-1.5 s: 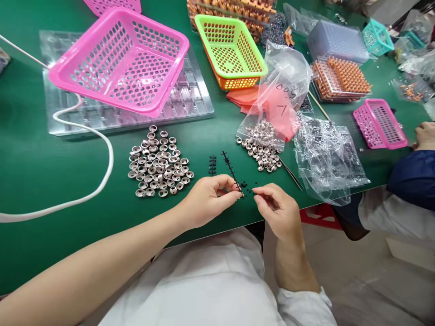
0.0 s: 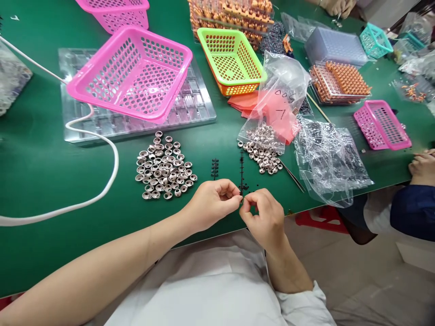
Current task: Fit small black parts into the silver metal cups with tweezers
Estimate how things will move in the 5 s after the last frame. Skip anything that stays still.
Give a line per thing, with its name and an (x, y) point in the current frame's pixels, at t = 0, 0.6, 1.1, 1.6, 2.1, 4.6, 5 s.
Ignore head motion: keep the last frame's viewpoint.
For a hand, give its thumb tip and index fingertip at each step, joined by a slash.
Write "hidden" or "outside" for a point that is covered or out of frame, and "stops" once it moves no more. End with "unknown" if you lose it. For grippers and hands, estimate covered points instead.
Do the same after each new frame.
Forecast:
black plastic sprue strip: (242, 174) (240, 174) (244, 174) (185, 201) (154, 212) hidden hidden
left hand: (243, 200)/(238, 202) (244, 198)/(237, 199) (244, 197)/(239, 198) (192, 224)/(186, 227) (166, 240)/(163, 238) outside (71, 172)/(57, 173)
right hand: (249, 200)/(245, 205) (267, 194)/(265, 199) (268, 193)/(263, 197) (264, 190)/(264, 194) (262, 188)/(266, 193) unknown

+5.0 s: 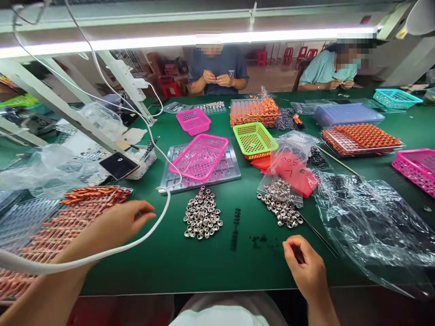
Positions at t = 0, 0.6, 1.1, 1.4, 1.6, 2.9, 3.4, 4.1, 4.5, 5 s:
black plastic sprue strip with small parts: (236, 229) (236, 229) (232, 226) (236, 226) (239, 248) (249, 261) (250, 266) (254, 264) stops
left hand: (160, 211)/(154, 211) (240, 210)/(236, 204) (239, 212)/(237, 210) (245, 216)/(238, 216) (250, 233)/(243, 231) (256, 257)/(255, 255) (256, 256)/(256, 261) (258, 253)/(255, 254) stops
right hand: (286, 245)/(286, 250) (287, 246)/(285, 247) (285, 245)/(283, 246) (291, 246)/(288, 247) (287, 251)/(285, 247) (261, 253)/(262, 259) (264, 253)/(260, 260) (287, 251)/(285, 256) stops

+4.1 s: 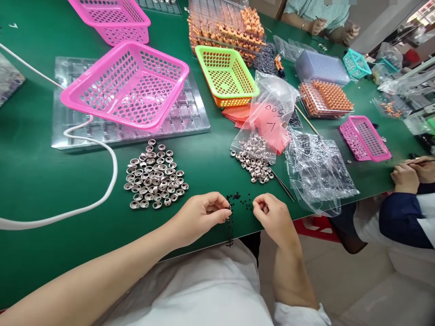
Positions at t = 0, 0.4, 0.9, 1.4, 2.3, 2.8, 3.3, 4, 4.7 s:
right hand: (257, 204)/(255, 208) (259, 204)/(256, 209) (259, 204)/(256, 208) (253, 207)/(249, 205) (242, 212)/(241, 216) (241, 207)/(237, 212) (261, 207)/(259, 212) (260, 206)/(256, 208) (261, 204)/(258, 208)

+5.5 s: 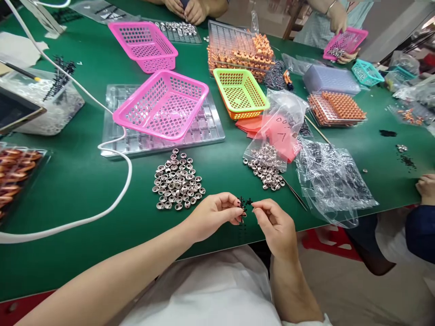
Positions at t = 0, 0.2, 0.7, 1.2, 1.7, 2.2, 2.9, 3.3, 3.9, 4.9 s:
left hand: (248, 211)/(239, 209) (250, 215)/(241, 213) (249, 222)/(240, 217) (246, 221)/(242, 217) (250, 217)/(240, 213) (249, 214)/(240, 213) (248, 214)/(241, 215) (250, 217)/(244, 218) (249, 222)/(243, 220) (245, 219)/(241, 220)
right hand: (258, 210)/(252, 208) (251, 211)/(247, 213) (250, 215)/(251, 222) (250, 214)/(248, 219) (272, 213)/(271, 219) (271, 215)/(270, 219) (275, 213)/(271, 216) (252, 219)/(250, 223) (253, 219)/(252, 224) (277, 215)/(275, 221)

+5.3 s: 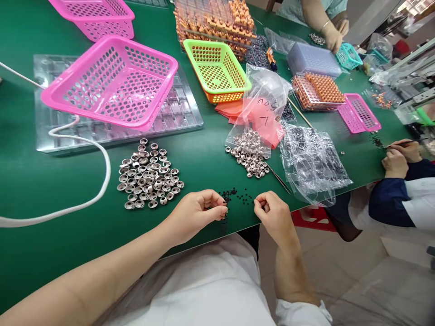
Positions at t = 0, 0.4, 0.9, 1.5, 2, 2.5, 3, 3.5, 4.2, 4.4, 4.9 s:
black plastic sprue strip with small parts: (225, 212) (224, 211) (225, 211) (226, 212) (226, 214) (226, 215) (225, 210) (225, 209) (227, 208) (227, 208) (229, 201)
right hand: (260, 201)/(258, 205) (261, 200)/(257, 200) (262, 199)/(259, 202) (262, 198)/(260, 199) (234, 211)/(235, 216) (235, 208)/(232, 214) (257, 206)/(256, 211) (254, 208)/(252, 213) (239, 215)/(236, 217) (234, 216)/(234, 222) (236, 209)/(235, 214)

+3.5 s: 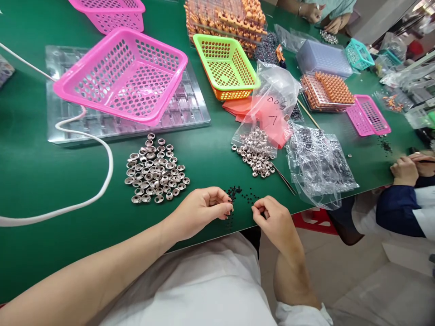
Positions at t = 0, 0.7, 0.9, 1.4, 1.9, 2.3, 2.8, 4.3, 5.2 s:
black plastic sprue strip with small parts: (230, 207) (233, 207) (233, 207) (235, 199) (231, 194) (231, 193) (232, 193) (234, 195) (229, 194)
left hand: (238, 207)/(229, 207) (239, 206)/(231, 206) (239, 207)/(231, 206) (237, 212)/(232, 210) (232, 204)/(228, 206) (232, 205)/(228, 205) (232, 205)/(228, 204) (234, 210)/(232, 207) (229, 204)/(226, 205)
right hand: (258, 208)/(256, 213) (244, 214)/(241, 216) (239, 215)/(238, 220) (241, 208)/(241, 213) (249, 203)/(246, 209) (246, 204)/(242, 208) (250, 204)/(245, 206) (240, 210)/(239, 215) (249, 199)/(245, 203)

